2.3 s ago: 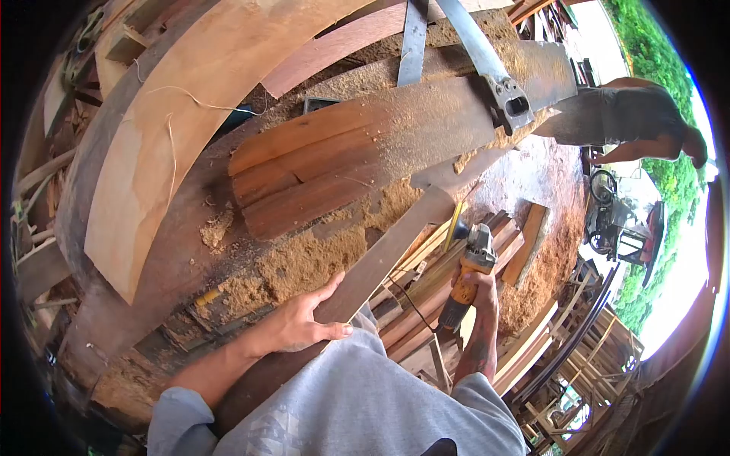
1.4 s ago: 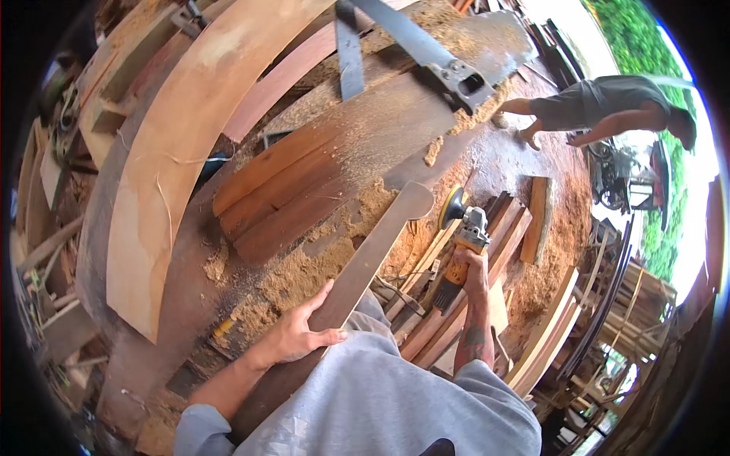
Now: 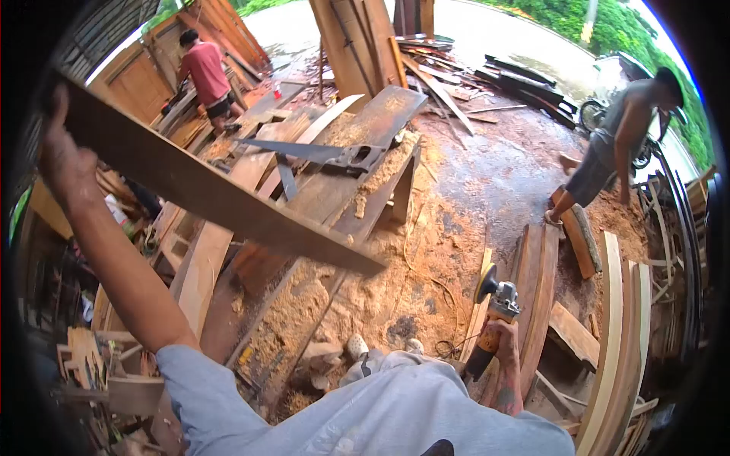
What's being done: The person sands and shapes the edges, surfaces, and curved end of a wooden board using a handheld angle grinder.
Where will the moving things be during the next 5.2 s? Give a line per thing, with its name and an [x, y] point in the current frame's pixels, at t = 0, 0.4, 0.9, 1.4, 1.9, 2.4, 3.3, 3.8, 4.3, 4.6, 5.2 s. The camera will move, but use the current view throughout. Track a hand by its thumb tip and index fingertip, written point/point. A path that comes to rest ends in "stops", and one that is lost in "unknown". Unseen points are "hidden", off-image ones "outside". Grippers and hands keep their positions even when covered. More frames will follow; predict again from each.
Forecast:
long brown wooden board with a rounded end: [188, 182] [246, 286] [280, 347] [258, 377] [271, 382] [251, 410] [240, 416] [245, 412] stops
orange angle grinder with sanding disc: [495, 321] [499, 326] [451, 341] [359, 407] [326, 405] outside outside outside [256, 450] outside outside
left hand: [63, 86]/[63, 92] [167, 368]/[168, 354] [241, 401]/[244, 390] [213, 439]/[193, 436] [235, 447]/[224, 446] [242, 455]/[235, 449] stops
right hand: [492, 324]/[490, 319] [497, 328]/[491, 322] [448, 342]/[443, 332] [354, 408]/[351, 395] [322, 411]/[324, 403] outside outside outside outside/[261, 452] outside outside

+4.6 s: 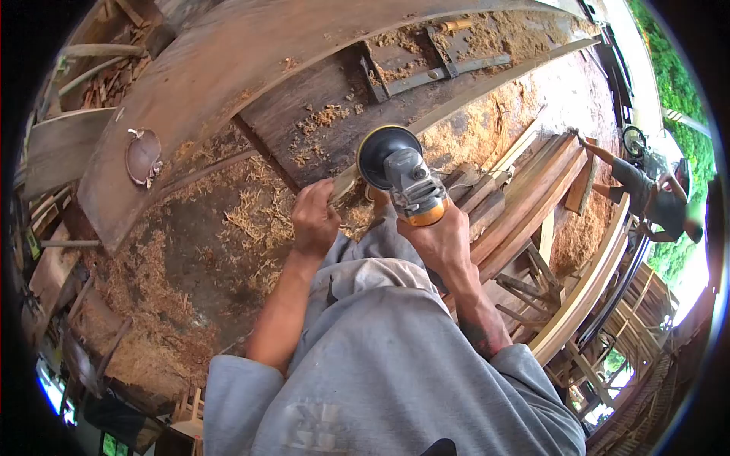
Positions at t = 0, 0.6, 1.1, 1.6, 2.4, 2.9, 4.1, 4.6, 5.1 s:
long brown wooden board with a rounded end: [468, 95] [471, 93] [471, 95] [453, 107] [486, 89] [441, 88] [475, 71] [444, 87] [428, 108]
orange angle grinder with sanding disc: [417, 199] [415, 199] [430, 188] [527, 131] [462, 173] [520, 242] [545, 219] [538, 198] [602, 158]
left hand: [325, 203]/[332, 184] [326, 206]/[331, 183] [334, 205]/[330, 182] [320, 201]/[329, 179] [328, 188]/[324, 183] [286, 198]/[267, 171] [339, 160]/[322, 128] [352, 163]/[339, 112] [324, 168]/[330, 146]
right hand: [403, 218]/[421, 202] [399, 219]/[418, 206] [423, 209]/[438, 196] [515, 147]/[520, 146] [456, 204]/[463, 189] [500, 258]/[508, 245] [521, 229]/[524, 217] [512, 207]/[516, 195] [581, 161]/[579, 153]

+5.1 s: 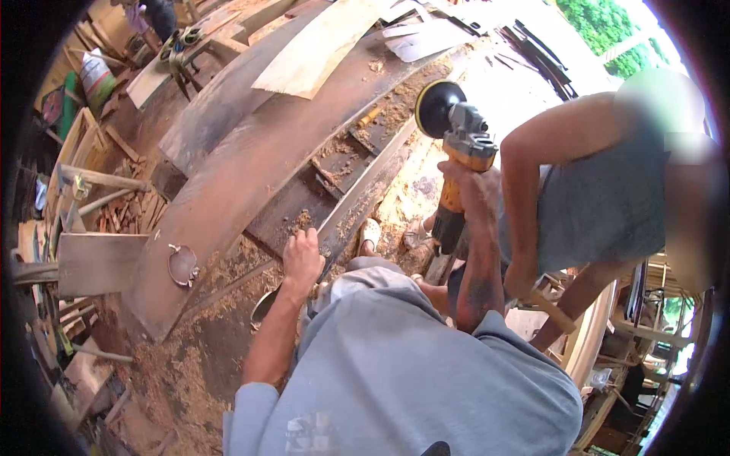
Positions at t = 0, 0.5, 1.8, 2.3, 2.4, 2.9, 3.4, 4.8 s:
long brown wooden board with a rounded end: [365, 188] [348, 202] [396, 168] [397, 173] [394, 176] [386, 190] [395, 180] [401, 171]
orange angle grinder with sanding disc: [465, 154] [444, 96] [425, 169] [462, 106] [458, 115] [428, 173] [426, 183] [478, 78]
left hand: [312, 252]/[311, 236] [308, 257]/[299, 252] [328, 297]/[323, 289] [331, 297]/[327, 288] [331, 300]/[327, 292] [331, 294]/[331, 285] [334, 294]/[331, 288] [340, 292]/[331, 291]
right hand: [445, 168]/[452, 163] [421, 108]/[426, 98] [431, 186]/[436, 178] [459, 118]/[463, 119] [456, 127]/[459, 127] [432, 188]/[435, 181] [434, 198]/[437, 190] [480, 86]/[485, 89]

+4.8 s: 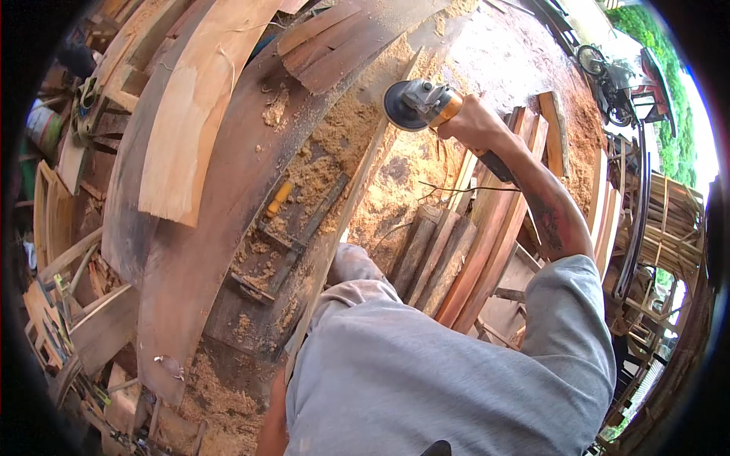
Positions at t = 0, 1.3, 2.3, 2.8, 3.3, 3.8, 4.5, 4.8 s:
long brown wooden board with a rounded end: [347, 211] [335, 221] [339, 221] [344, 215] [346, 203] [349, 173] [345, 224] [295, 381]
orange angle grinder with sanding disc: [443, 109] [432, 107] [418, 170] [433, 114] [455, 66] [496, 67] [479, 300] [452, 360]
left hand: [294, 370]/[288, 365] [290, 379]/[281, 376] [293, 383]/[283, 379] [294, 383]/[284, 380] [294, 381]/[283, 380] [288, 377]/[277, 374] [277, 373]/[286, 364] [283, 401]/[298, 399]
right hand: [444, 130]/[453, 126] [441, 129]/[437, 116] [429, 192]/[435, 172] [445, 135]/[447, 125] [462, 88]/[462, 79] [489, 76]/[484, 76] [468, 305]/[470, 299] [440, 361]/[444, 355]

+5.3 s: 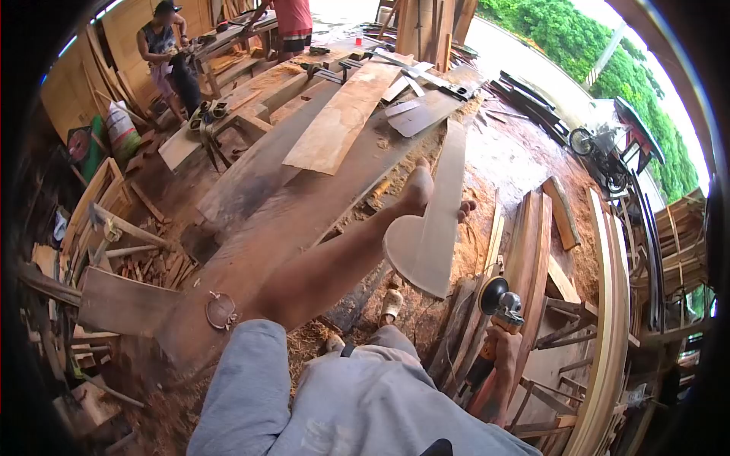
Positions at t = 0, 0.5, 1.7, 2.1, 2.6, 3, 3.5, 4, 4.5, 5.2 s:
long brown wooden board with a rounded end: [441, 205] [446, 195] [422, 192] [391, 223] [378, 251] [357, 253] [344, 227] [343, 220] [369, 213] [385, 207]
orange angle grinder with sanding disc: [503, 327] [506, 328] [489, 329] [490, 340] [470, 318] [461, 311] [480, 322] [473, 319] stops
left hand: [419, 157]/[463, 183] [418, 149]/[465, 174] [415, 166]/[449, 182] [317, 270]/[342, 275] [320, 349]/[317, 338] [322, 334]/[327, 324] [341, 285]/[357, 244] [347, 283]/[360, 237] [349, 296]/[354, 227] [341, 290]/[359, 227]
right hand: [493, 328]/[494, 324] [495, 331]/[498, 324] [476, 335]/[480, 329] [478, 342]/[480, 337] [458, 325]/[462, 320] [447, 321]/[452, 315] [467, 328]/[470, 322] [461, 326]/[465, 319] [461, 326]/[466, 320] unknown

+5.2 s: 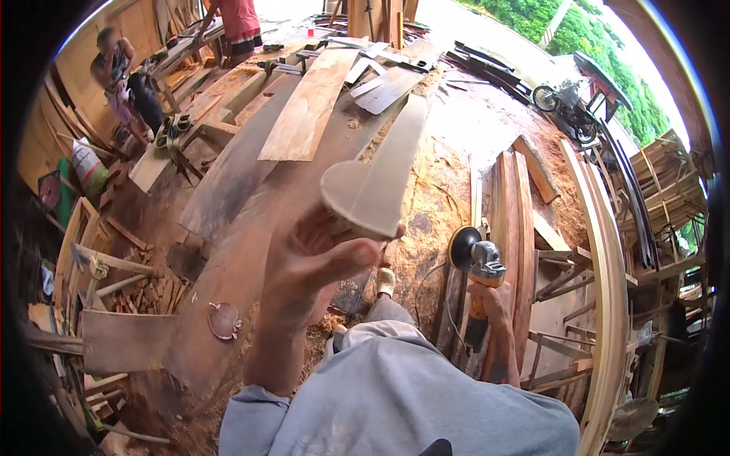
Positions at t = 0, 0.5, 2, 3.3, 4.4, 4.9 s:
long brown wooden board with a rounded end: [394, 160] [409, 181] [358, 196] [379, 219] [371, 225] [368, 229]
orange angle grinder with sanding disc: [477, 274] [477, 273] [475, 276] [452, 247] [444, 248] [384, 281]
left hand: [368, 247]/[367, 187] [376, 269]/[376, 231] [319, 284]/[318, 278] [363, 311]/[349, 294] [343, 319]/[334, 307] [340, 324]/[335, 311]

